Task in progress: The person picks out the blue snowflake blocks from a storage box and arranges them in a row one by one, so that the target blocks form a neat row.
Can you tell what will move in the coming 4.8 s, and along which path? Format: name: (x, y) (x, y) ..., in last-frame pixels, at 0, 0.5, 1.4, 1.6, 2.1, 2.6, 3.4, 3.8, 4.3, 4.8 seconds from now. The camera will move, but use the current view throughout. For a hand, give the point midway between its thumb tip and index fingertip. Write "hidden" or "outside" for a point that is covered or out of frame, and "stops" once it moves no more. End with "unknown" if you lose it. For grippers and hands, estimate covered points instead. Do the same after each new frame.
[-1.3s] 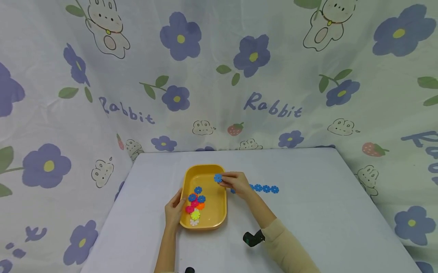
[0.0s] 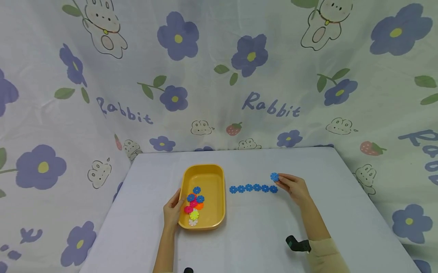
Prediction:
blue snowflake block: (274, 177) (286, 183) (282, 190) stops
pink snowflake block: (188, 210) (188, 210) (188, 210) (188, 210) (188, 210) (188, 210) (188, 210) (188, 210) (189, 212) (185, 219)
orange snowflake block: (199, 206) (199, 206) (199, 206) (199, 206) (199, 206) (199, 206) (199, 206) (199, 206) (195, 209) (190, 212)
right hand: (276, 177) (288, 184) (284, 190) (283, 190) (286, 188) (265, 183) (204, 185) (192, 194) (182, 200) (184, 199)

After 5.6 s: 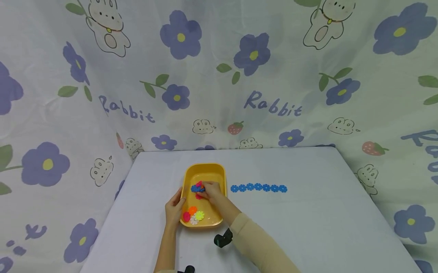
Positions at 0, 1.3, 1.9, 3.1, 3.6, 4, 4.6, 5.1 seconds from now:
blue snowflake block: (201, 190) (200, 179) (218, 178) (279, 181) (294, 185) (298, 188) (293, 189) (292, 189)
right hand: (197, 185) (199, 178) (216, 178) (279, 182) (296, 185) (301, 187) (296, 190) (295, 190)

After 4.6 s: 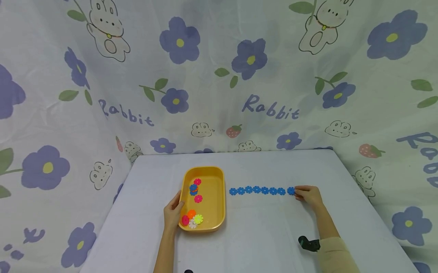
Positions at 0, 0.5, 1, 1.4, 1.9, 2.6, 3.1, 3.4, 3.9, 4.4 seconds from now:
right hand: (294, 192) (293, 193) (292, 192) (293, 191) (295, 190) (295, 187) (259, 188) (233, 194) (203, 191) (193, 192)

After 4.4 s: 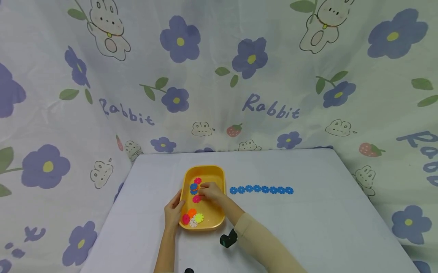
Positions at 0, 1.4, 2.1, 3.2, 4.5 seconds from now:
blue snowflake block: (194, 187) (193, 188) (202, 182) (248, 173) (300, 184)
right hand: (194, 191) (191, 187) (202, 180) (249, 172) (303, 184)

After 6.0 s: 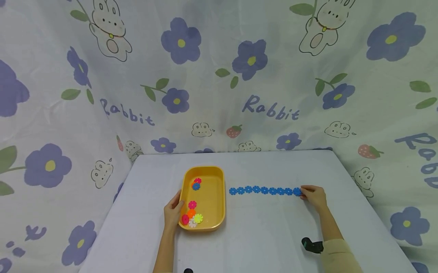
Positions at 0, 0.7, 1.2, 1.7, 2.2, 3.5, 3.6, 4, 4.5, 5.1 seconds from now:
yellow snowflake block: (198, 218) (198, 218) (198, 218) (198, 218) (198, 218) hidden hidden hidden hidden (200, 188)
white snowflake block: (192, 223) (192, 223) (192, 223) (192, 223) (192, 223) hidden hidden hidden (190, 205) (195, 197)
pink snowflake block: (185, 220) (185, 220) (185, 220) (185, 220) (185, 220) (185, 220) (183, 219) (185, 212) (187, 204) (192, 199)
orange snowflake block: (191, 214) (191, 214) (191, 214) (191, 214) (191, 214) (187, 216) (187, 216) (185, 212) (192, 195) (195, 190)
right hand: (300, 191) (304, 188) (274, 184) (230, 189) (216, 189) (184, 222) (181, 225) (180, 221) (183, 202) (195, 191)

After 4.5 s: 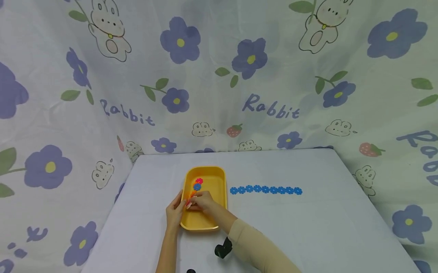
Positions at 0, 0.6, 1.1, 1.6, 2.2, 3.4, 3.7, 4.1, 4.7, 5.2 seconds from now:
yellow snowflake block: hidden (201, 188) (202, 189) (200, 187) hidden (210, 182) stops
white snowflake block: (191, 205) (195, 197) (194, 200) (194, 200) (194, 200) (203, 184) (204, 185) (205, 186) (206, 187) hidden
pink snowflake block: (188, 204) (193, 199) stops
orange snowflake block: (192, 195) (195, 190) (199, 182) stops
right hand: (184, 202) (195, 191) (199, 187) (198, 186) (196, 189) (189, 194) (192, 191) (188, 189) (203, 186) (191, 188)

